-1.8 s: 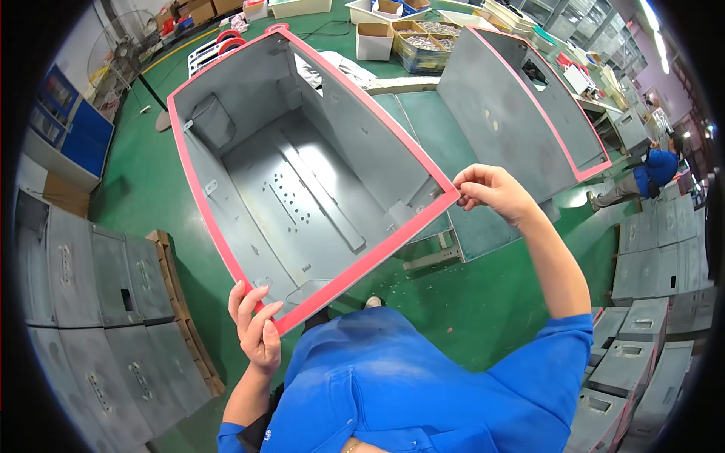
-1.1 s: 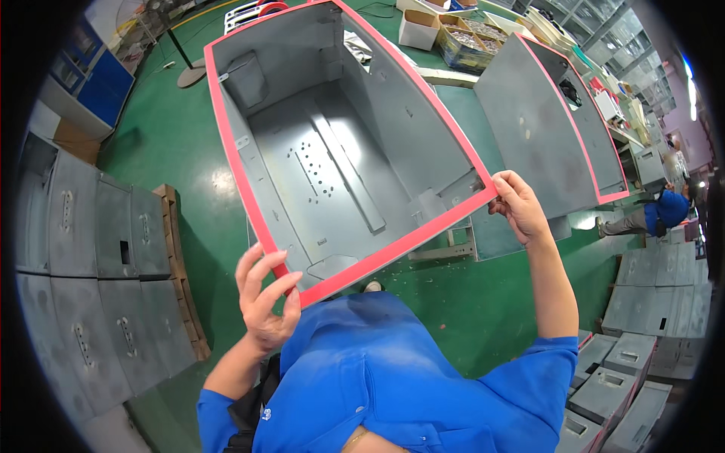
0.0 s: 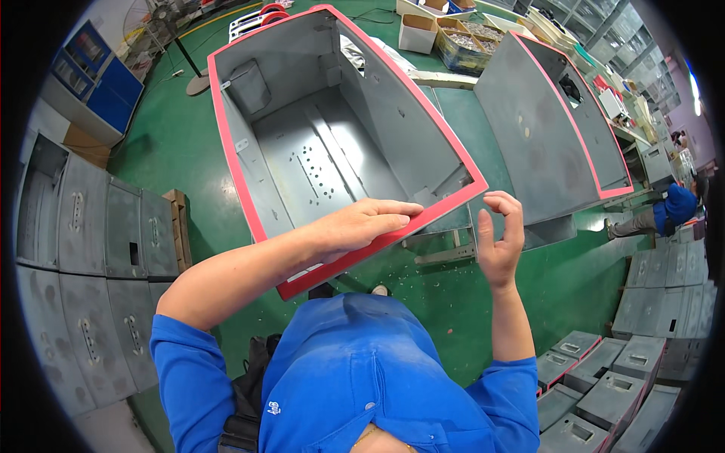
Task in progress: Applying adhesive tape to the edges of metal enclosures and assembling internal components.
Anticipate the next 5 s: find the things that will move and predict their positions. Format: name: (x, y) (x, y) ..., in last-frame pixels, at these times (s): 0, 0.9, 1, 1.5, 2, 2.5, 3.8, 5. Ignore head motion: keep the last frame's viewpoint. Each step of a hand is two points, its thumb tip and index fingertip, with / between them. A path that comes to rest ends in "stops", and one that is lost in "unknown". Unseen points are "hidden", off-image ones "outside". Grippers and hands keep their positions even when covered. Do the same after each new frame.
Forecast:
gray metal enclosure with red-taped rim: (334, 153) (334, 153) (334, 153) (334, 153) (334, 153) (334, 153) (324, 127) (339, 159)
left hand: (408, 220)/(422, 215) (288, 244)/(304, 215) (291, 274)/(305, 246) (287, 296)/(310, 292) (287, 298)/(311, 295) (234, 271)/(246, 270) (214, 65)/(233, 60) (199, 98)/(226, 69)
right hand: (484, 212)/(489, 200) (417, 245)/(406, 215) (410, 247)/(395, 223) (341, 282)/(341, 260) (488, 209)/(499, 180) (299, 313)/(304, 290) (466, 193)/(511, 203) (401, 388)/(399, 395)

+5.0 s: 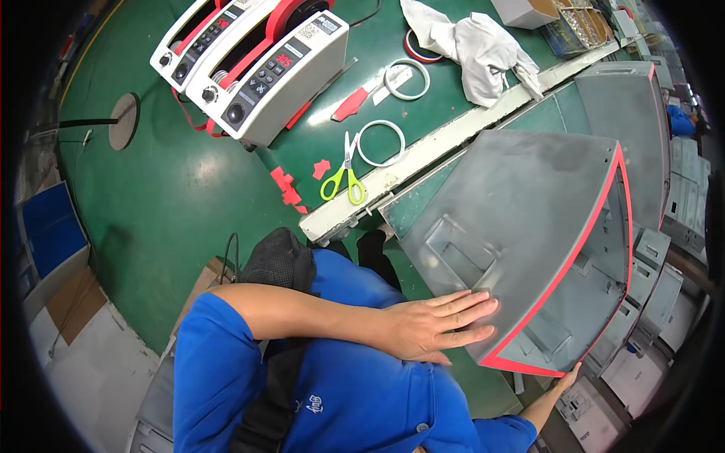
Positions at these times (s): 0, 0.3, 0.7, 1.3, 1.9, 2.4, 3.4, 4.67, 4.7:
gray metal enclosure with red-taped rim: (527, 249) (527, 253) (527, 249) (571, 267) (654, 271) (654, 234) (603, 304) stops
left hand: (442, 363)/(492, 331) (445, 351)/(492, 333) (444, 357)/(491, 327) (449, 323)/(472, 257) (560, 141)/(567, 99) (601, 95)/(596, 64) (419, 282)/(418, 251) outside outside
right hand: (581, 361)/(574, 357) (581, 362)/(574, 357) (574, 370)/(570, 364) (551, 383)/(545, 377) (593, 337)/(597, 328) (623, 291)/(626, 283) (584, 276)/(590, 271) (103, 429)/(104, 428) (100, 429)/(102, 429)

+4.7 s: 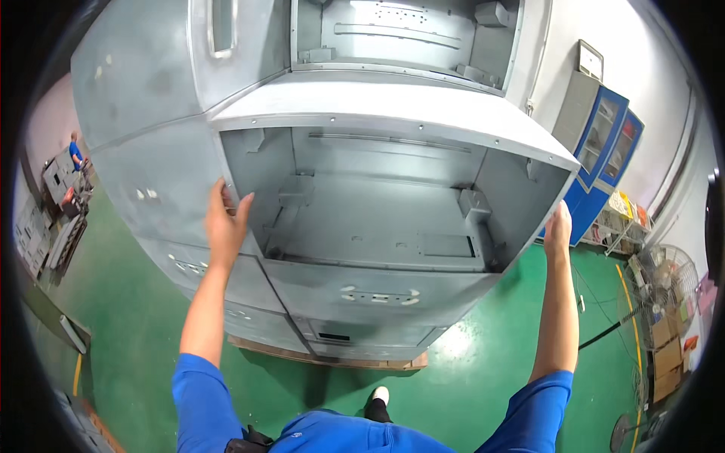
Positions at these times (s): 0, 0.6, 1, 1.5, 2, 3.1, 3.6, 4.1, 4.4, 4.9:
gray metal enclosure: (391, 183) (411, 163) (401, 174) (387, 187) (386, 186) hidden hidden hidden hidden hidden
left hand: (247, 197)/(223, 179) (226, 203)/(214, 196) (204, 207)/(219, 186) (176, 177)/(193, 170) (146, 182)/(156, 172) unknown
right hand: (557, 200)/(550, 194) (543, 132)/(533, 130) unknown

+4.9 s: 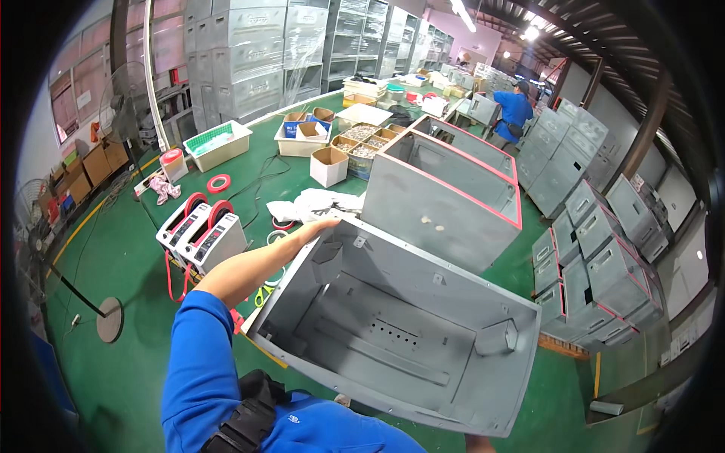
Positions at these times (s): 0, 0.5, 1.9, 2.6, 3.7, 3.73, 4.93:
gray metal enclosure: (397, 323) (402, 307) (413, 300) stops
white cloth rag: (312, 206) (312, 206) (319, 213) (377, 199) (491, 374) (477, 368) (323, 214)
left hand: (341, 216)/(347, 219) (348, 202)/(351, 209) (202, 373)/(203, 370) (227, 350)/(230, 346) (272, 354)/(275, 348) (272, 354)/(276, 348) (187, 302)/(189, 298)

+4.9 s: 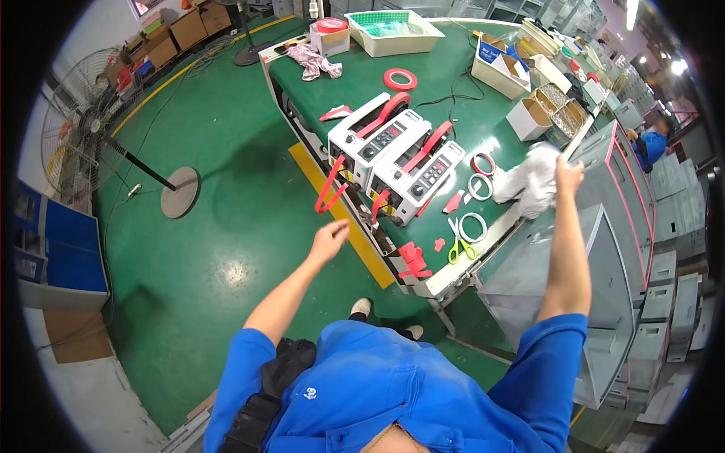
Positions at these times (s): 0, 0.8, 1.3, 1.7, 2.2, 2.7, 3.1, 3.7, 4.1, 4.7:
strip of red adhesive tape: (330, 190) (314, 204) (386, 308) (443, 354) (560, 384) (590, 379) (593, 370) (589, 370) (591, 369) (598, 371)
left hand: (351, 230)/(351, 222) (296, 204)/(295, 209) (362, 303)/(360, 302) (415, 339)/(417, 336) (506, 315)/(509, 308) (560, 285)/(555, 281) (562, 263)/(559, 260) (558, 256)/(555, 256) (576, 231)/(571, 235) (606, 234)/(603, 231)
right hand: (564, 160)/(584, 167) (441, 328)/(443, 323) (396, 314)/(406, 295) (473, 368)/(476, 367) (582, 420)/(586, 414) (600, 413)/(600, 412) (601, 407)/(600, 407) (599, 406)/(598, 407) (591, 407)/(596, 409) (591, 407)/(598, 405)

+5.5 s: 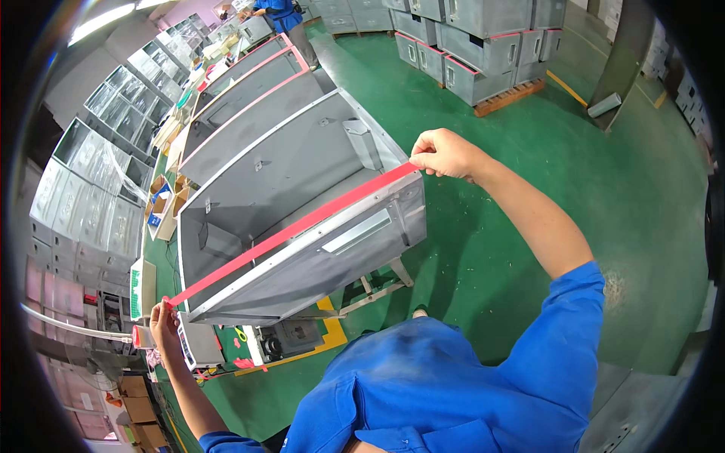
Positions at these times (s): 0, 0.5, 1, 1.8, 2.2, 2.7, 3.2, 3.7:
strip of red adhesive tape: (291, 232) (301, 240) (304, 243) (306, 245) (305, 245) (306, 247) (299, 251) (292, 263)
left hand: (161, 303)/(163, 304) (177, 308)/(176, 311) (179, 312)/(179, 312) (179, 313)/(177, 316) (179, 314)/(178, 316) (179, 315)/(178, 313) (180, 316)/(180, 316) (187, 320)/(186, 322)
right hand: (413, 163)/(417, 162) (413, 169)/(419, 169) (417, 171)/(424, 173) (417, 172)/(422, 172) (418, 171)/(423, 171) (419, 172)/(424, 171) (419, 170)/(422, 163) (431, 166)/(433, 166)

